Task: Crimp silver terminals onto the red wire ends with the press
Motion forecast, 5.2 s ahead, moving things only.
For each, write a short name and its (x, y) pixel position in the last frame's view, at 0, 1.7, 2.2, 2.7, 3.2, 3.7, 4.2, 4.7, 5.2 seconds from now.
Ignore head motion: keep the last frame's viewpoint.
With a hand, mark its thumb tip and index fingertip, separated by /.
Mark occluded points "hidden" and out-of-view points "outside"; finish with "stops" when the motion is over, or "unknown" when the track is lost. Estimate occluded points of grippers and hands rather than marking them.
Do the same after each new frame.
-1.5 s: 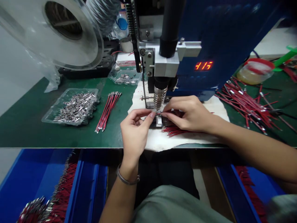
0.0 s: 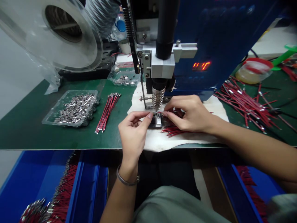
red wire: (174, 112) hidden hidden (166, 122) (170, 113) (170, 113) (170, 113) stops

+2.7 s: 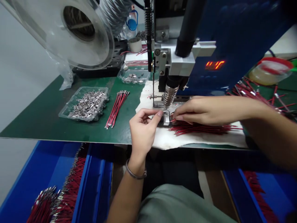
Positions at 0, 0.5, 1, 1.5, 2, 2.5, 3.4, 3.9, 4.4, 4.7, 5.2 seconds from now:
red wire: (175, 120) (179, 111) (178, 112) (179, 112) (181, 112) stops
right hand: (177, 121)/(182, 122) (173, 114)/(173, 116) (174, 114)/(173, 113) (171, 114)/(171, 114) (173, 114)/(174, 115) stops

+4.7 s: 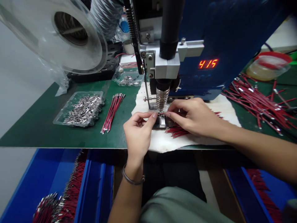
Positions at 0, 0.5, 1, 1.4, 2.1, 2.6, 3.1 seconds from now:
left hand: (158, 114)/(155, 115) (157, 114)/(155, 115) (157, 114)/(154, 115) (157, 114)/(155, 115) (157, 114)/(155, 116) (156, 114)/(153, 116) (142, 102)/(141, 102)

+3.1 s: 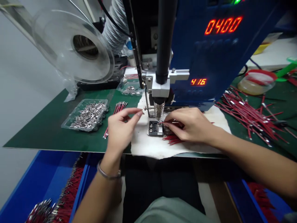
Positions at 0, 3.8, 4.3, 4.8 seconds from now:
right hand: (168, 124)/(167, 124) (182, 142)/(178, 144) (182, 145)/(177, 143) (183, 141)/(178, 140)

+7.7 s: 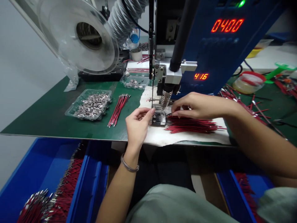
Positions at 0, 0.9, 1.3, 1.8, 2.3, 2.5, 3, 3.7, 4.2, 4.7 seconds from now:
silver terminal: (155, 108) (156, 108) (158, 109) (160, 110) (159, 110) (158, 111) (155, 114) (154, 115) (160, 111) (161, 112)
left hand: (156, 109)/(152, 111) (156, 108)/(154, 109) (158, 108)/(153, 110) (160, 109)/(156, 111) (159, 109)/(156, 112) (158, 110)/(154, 113) (156, 114)/(152, 117) (153, 116)/(151, 118) (160, 110)/(157, 112) (160, 111)/(157, 113)
right hand: (175, 115)/(174, 118) (171, 113)/(168, 113) stops

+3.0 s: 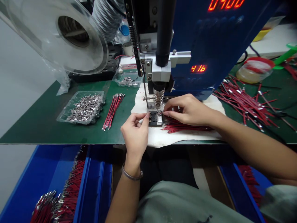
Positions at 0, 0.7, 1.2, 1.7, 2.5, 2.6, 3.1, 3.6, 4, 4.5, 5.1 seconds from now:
silver terminal: (150, 114) (149, 115) (155, 111) stops
left hand: (150, 114)/(147, 117) (148, 116)/(146, 118) (154, 110)/(152, 112) stops

